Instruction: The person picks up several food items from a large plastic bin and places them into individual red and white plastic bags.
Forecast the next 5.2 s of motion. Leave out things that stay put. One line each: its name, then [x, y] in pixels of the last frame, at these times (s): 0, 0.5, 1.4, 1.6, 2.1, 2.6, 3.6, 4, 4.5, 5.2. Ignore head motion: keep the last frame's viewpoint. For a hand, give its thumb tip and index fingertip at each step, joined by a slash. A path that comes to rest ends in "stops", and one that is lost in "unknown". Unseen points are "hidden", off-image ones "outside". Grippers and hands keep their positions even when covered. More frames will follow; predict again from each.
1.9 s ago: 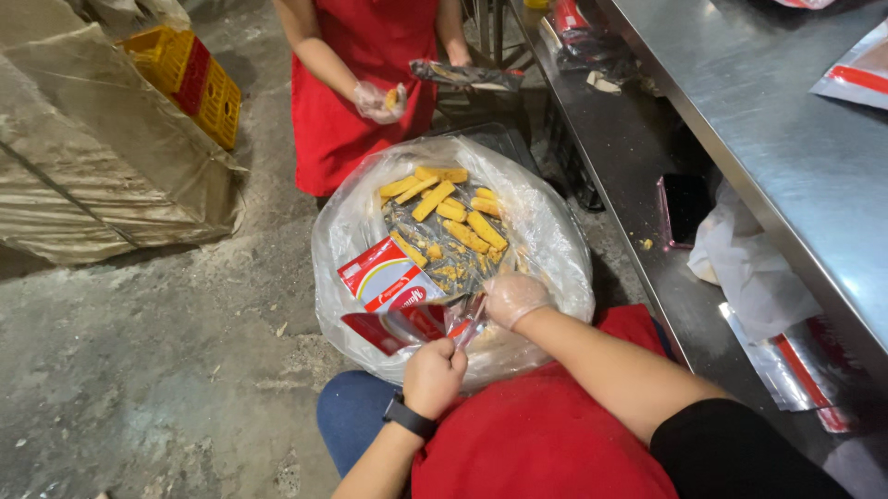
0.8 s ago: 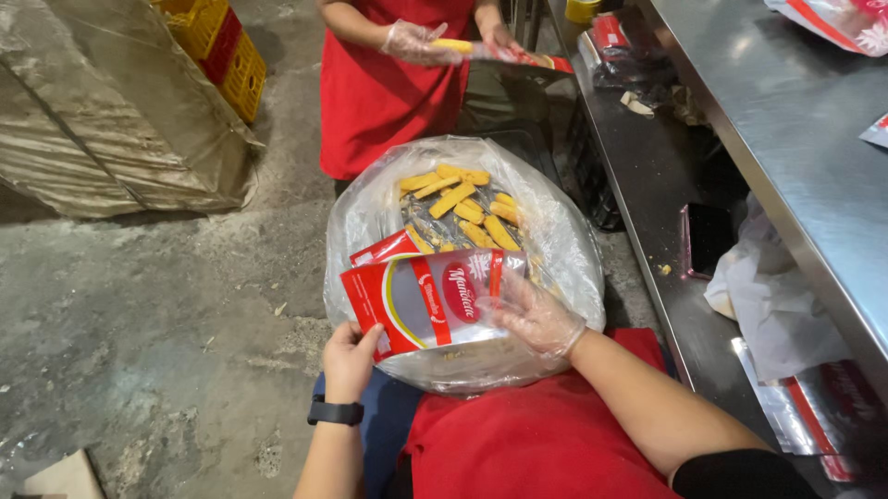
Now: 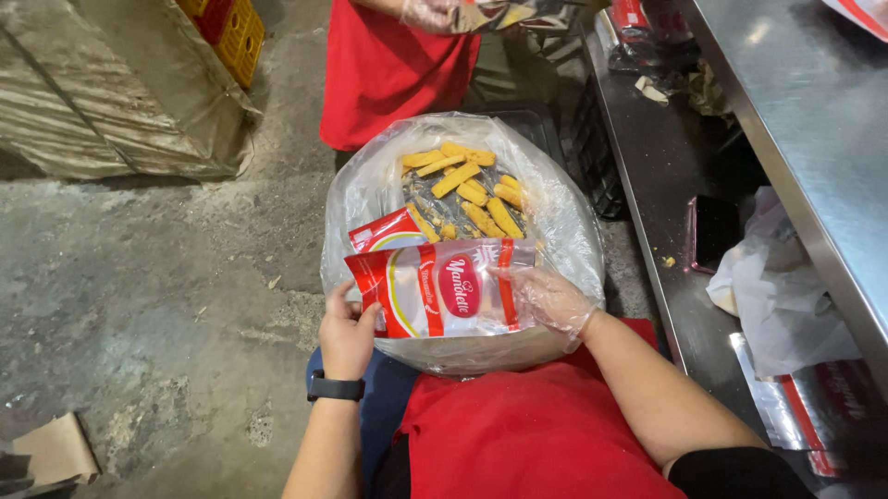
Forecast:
red and clear plastic pouch: [441, 288] [439, 286] [438, 285] [430, 285] [419, 285] [425, 285] [449, 287] [445, 291] [441, 289] [367, 271]
left hand: [376, 306]/[355, 289] [368, 304]/[363, 293] [369, 307]/[364, 308] [366, 309]/[359, 304] [356, 300]/[348, 294] [352, 301]/[350, 301] [356, 304]/[362, 298] [365, 307]/[367, 311] [354, 306]/[359, 313] [392, 306]/[404, 282]
right hand: [515, 285]/[496, 276] [521, 290]/[503, 272] [515, 290]/[494, 271] [505, 293]/[486, 276] [494, 297]/[474, 281] [496, 302]/[479, 280] [524, 276]/[508, 275] [528, 284]/[511, 274] [523, 299]/[507, 289] [435, 329]/[424, 322]

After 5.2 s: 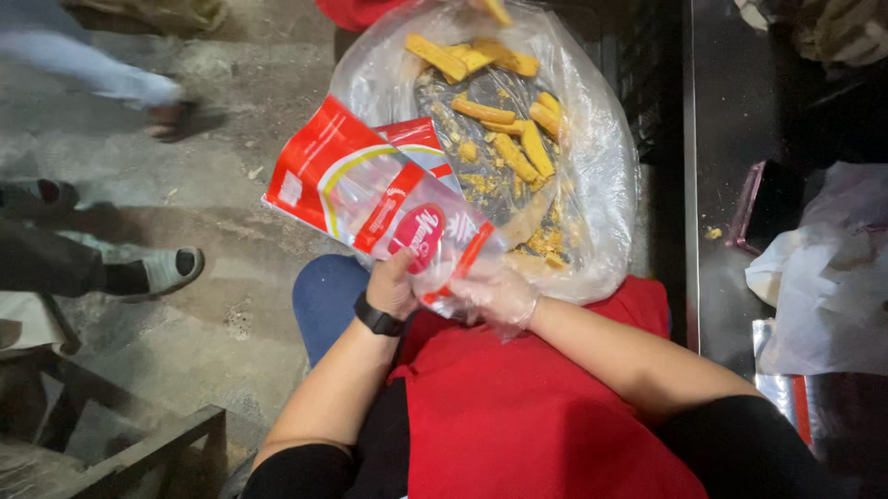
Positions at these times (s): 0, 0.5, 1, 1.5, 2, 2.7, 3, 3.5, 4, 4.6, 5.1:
red and clear plastic pouch: [382, 205] [312, 244] [305, 246] [309, 248] [307, 246] [309, 246] [310, 246] [313, 247] [316, 243] [310, 242] [314, 250]
yellow biscuit stick: [545, 121] [545, 121] [545, 121] [573, 130] [573, 141] [498, 189] [508, 195] stops
yellow biscuit stick: [515, 157] [515, 157] [515, 157] [515, 157] [515, 157] [515, 157] [517, 154] [545, 184] [536, 195] [553, 180] [588, 183]
left hand: [408, 253]/[423, 222] [341, 266]/[336, 244] [340, 272]/[337, 260] [341, 271]/[342, 262] [340, 269]/[341, 258] [341, 266]/[339, 255] [343, 266]/[341, 254] stops
right hand: [453, 284]/[440, 271] [545, 215]/[549, 206] [572, 161]/[577, 143] [568, 155]/[589, 124] [575, 167]/[591, 134] [498, 196]/[515, 170] [518, 168]/[530, 147] [567, 185]/[568, 172] [544, 170]/[549, 150] [558, 191]/[562, 151] [611, 185]/[623, 144]

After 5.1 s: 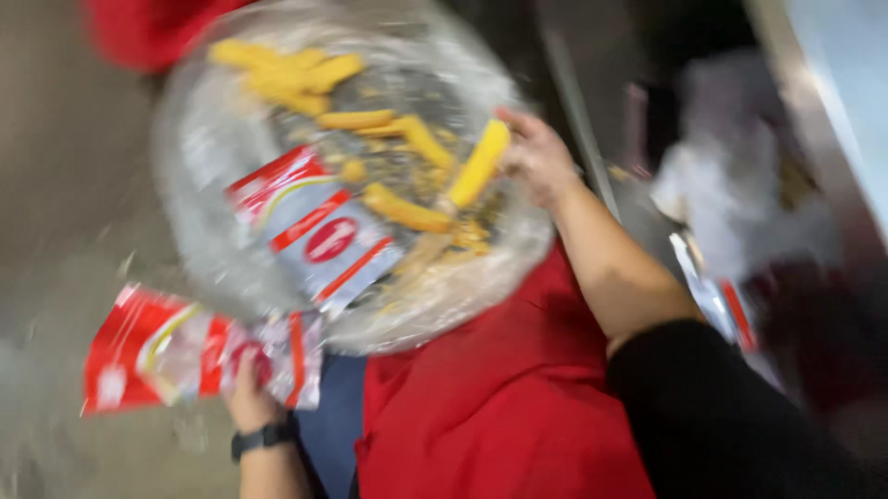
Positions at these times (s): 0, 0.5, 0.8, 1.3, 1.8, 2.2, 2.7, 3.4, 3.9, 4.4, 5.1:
red and clear plastic pouch: [201, 355] [184, 339] [186, 334] [193, 327] [203, 326] [193, 330] [201, 321] [198, 326] [196, 326] [198, 326] [145, 359]
yellow biscuit stick: [407, 212] [407, 212] [407, 212] [407, 212] [407, 212] [407, 212] [407, 212] [407, 212] [390, 197] [384, 195] [367, 205]
yellow biscuit stick: [426, 143] [426, 143] [426, 143] [426, 143] [421, 131] [443, 123] [446, 152] [416, 188] [415, 189] [390, 191] [389, 188]
left hand: [253, 355]/[244, 334] [229, 340]/[229, 324] [231, 332]/[225, 316] [241, 336]/[230, 314] [248, 336]/[239, 320] [243, 339]/[237, 326] [252, 331]/[246, 317] [247, 332]/[236, 316] [246, 333]/[237, 317] [248, 335]/[234, 317] [151, 348]/[176, 312]
right hand: [502, 164]/[498, 115] [823, 183]/[856, 164] [774, 202]/[782, 191] [675, 131]/[671, 118] [426, 149]/[430, 120] [462, 131]/[460, 119] [464, 154]/[464, 147] [415, 193]/[406, 167] [429, 223]/[417, 169] [406, 235]/[393, 184] [402, 239]/[388, 177]

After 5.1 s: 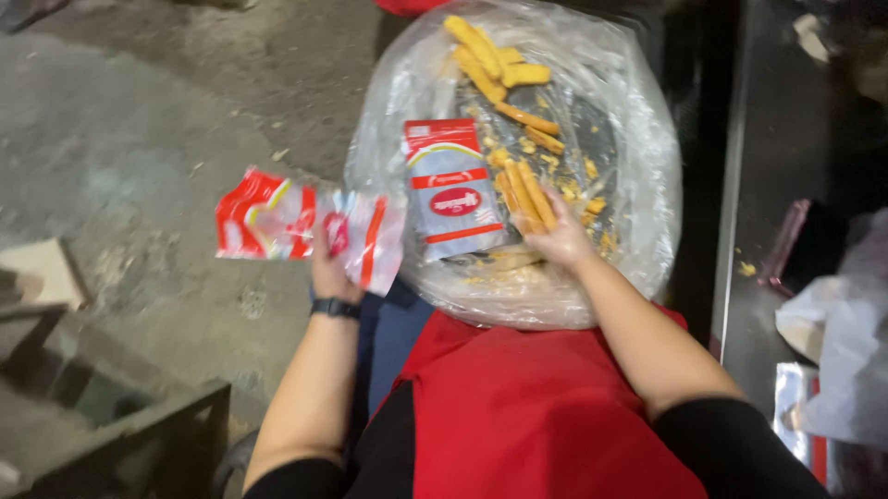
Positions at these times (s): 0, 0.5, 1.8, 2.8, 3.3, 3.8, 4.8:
red and clear plastic pouch: [311, 229] [396, 190] [411, 187] [433, 218] [338, 244] [344, 258] [355, 235]
yellow biscuit stick: [512, 198] [483, 269] [440, 224] [408, 204] hidden hidden hidden
yellow biscuit stick: [534, 194] [495, 267] [445, 226] [414, 202] hidden hidden hidden
short yellow biscuit stick: [544, 140] [544, 140] [544, 140] [544, 140] [544, 140] [571, 141] hidden
left hand: [319, 223]/[344, 207] [426, 222]/[430, 200] [476, 254]/[476, 235] [449, 240]/[449, 203] [340, 252]/[350, 232] [339, 264]/[353, 249] [353, 243]/[371, 232]
right hand: [528, 238]/[540, 184] [494, 306]/[492, 255] [488, 291]/[491, 241] [497, 292]/[499, 243] [536, 232]/[528, 218] [556, 173]/[559, 149] outside

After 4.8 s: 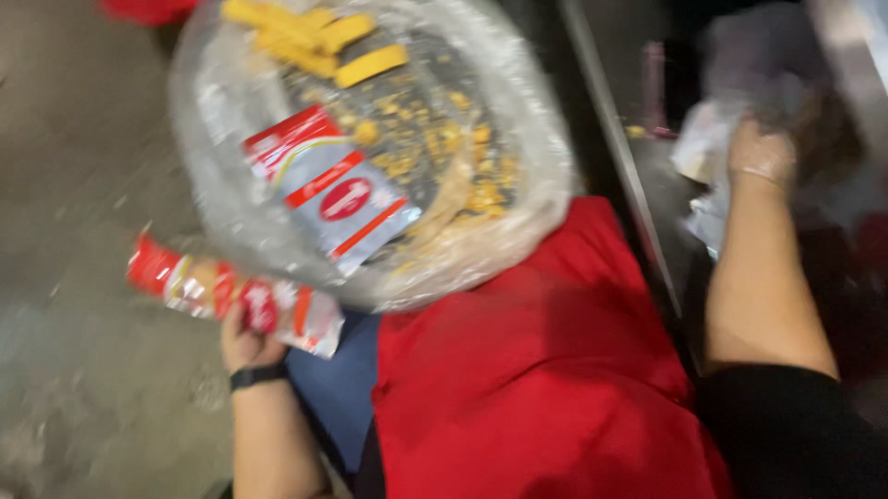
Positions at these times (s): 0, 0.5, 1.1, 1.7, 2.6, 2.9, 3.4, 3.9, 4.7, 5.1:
red and clear plastic pouch: [236, 294] [247, 303] [257, 310] [260, 308] [258, 307] [256, 308] [262, 307] [251, 303] [237, 264] [248, 252]
yellow biscuit stick: [370, 65] [370, 65] [366, 73] [322, 56] outside outside [266, 35] [424, 162] [422, 183] [429, 200]
yellow biscuit stick: [296, 54] [296, 54] [296, 54] [296, 54] [266, 17] outside [270, 42] [426, 167] [402, 192] [416, 211]
left hand: [237, 305]/[253, 280] [247, 312]/[253, 288] [250, 318]/[270, 292] [254, 316]/[271, 287] [250, 315]/[273, 284] [248, 317]/[269, 283] [251, 314]/[275, 285] [247, 314]/[266, 285] [229, 265]/[234, 240] [239, 263]/[242, 227]
right hand: [745, 110]/[819, 72] [431, 110]/[421, 87] [379, 70]/[382, 54] [328, 72]/[332, 61] [244, 25]/[260, 21] [220, 1]/outside [268, 57]/[260, 18] [441, 171]/[437, 148] [440, 214]/[444, 178] [467, 248]/[468, 239]

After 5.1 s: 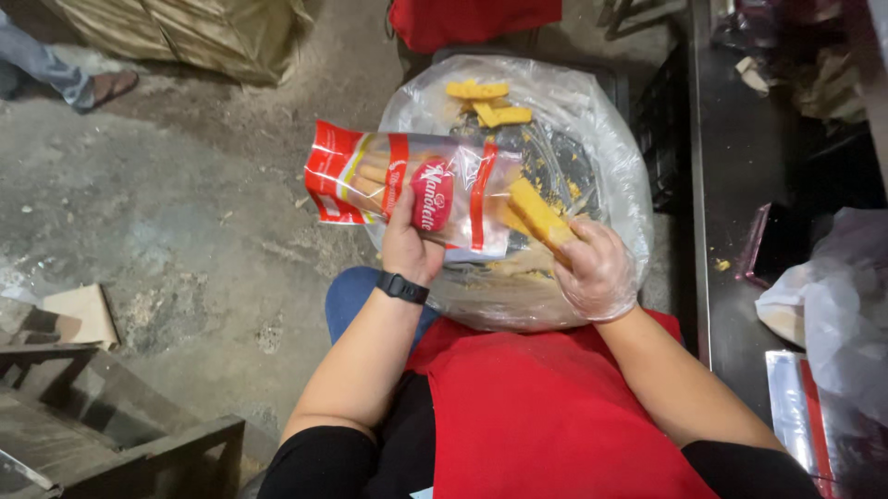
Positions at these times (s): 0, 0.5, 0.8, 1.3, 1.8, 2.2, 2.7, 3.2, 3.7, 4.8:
red and clear plastic pouch: [412, 187] [430, 198] [455, 186] [475, 218] [491, 222] [495, 213] [494, 200] [536, 284] [496, 291] [504, 303]
yellow biscuit stick: [542, 218] [545, 252] [558, 236] [583, 237] hidden hidden hidden hidden hidden hidden
yellow biscuit stick: [527, 226] [536, 263] [557, 245] [590, 254] hidden hidden hidden hidden hidden hidden
left hand: [405, 188]/[417, 172] [417, 216]/[428, 181] [445, 217]/[450, 176] [475, 254]/[463, 204] [499, 257]/[490, 211] [499, 254]/[496, 213] [518, 249]/[516, 218] [512, 299]/[515, 241] [487, 280]/[488, 276] [487, 284]/[489, 286]
right hand: [556, 258]/[565, 240] [557, 284]/[573, 258] [561, 263]/[590, 242] [629, 254]/[608, 220] [606, 241]/[573, 233] [609, 238]/[550, 227] [593, 238]/[539, 233] [548, 290]/[543, 278] [546, 301]/[537, 296] [548, 322]/[539, 301]

